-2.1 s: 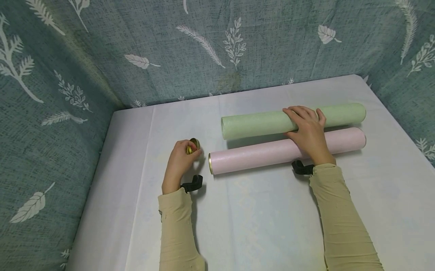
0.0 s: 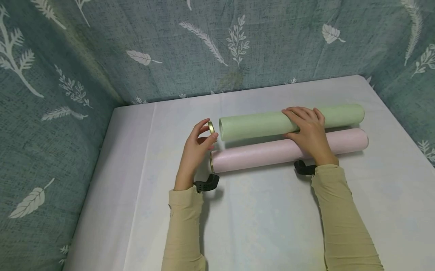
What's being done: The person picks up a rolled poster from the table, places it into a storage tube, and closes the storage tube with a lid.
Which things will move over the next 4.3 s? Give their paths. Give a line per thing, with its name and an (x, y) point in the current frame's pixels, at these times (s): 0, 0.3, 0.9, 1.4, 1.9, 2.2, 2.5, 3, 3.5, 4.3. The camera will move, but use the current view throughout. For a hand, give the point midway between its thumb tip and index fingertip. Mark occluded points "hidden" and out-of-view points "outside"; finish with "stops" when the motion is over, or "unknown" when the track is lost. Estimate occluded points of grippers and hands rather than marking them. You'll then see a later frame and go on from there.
light green storage tube: hidden hidden (292, 122) (291, 122) (290, 122) (290, 122) (290, 121) (290, 121) (290, 121) (275, 123)
left hand: (208, 126) (211, 126) (213, 126) (213, 127) (215, 128) (215, 128) (216, 126) (217, 127) (217, 134) (204, 138)

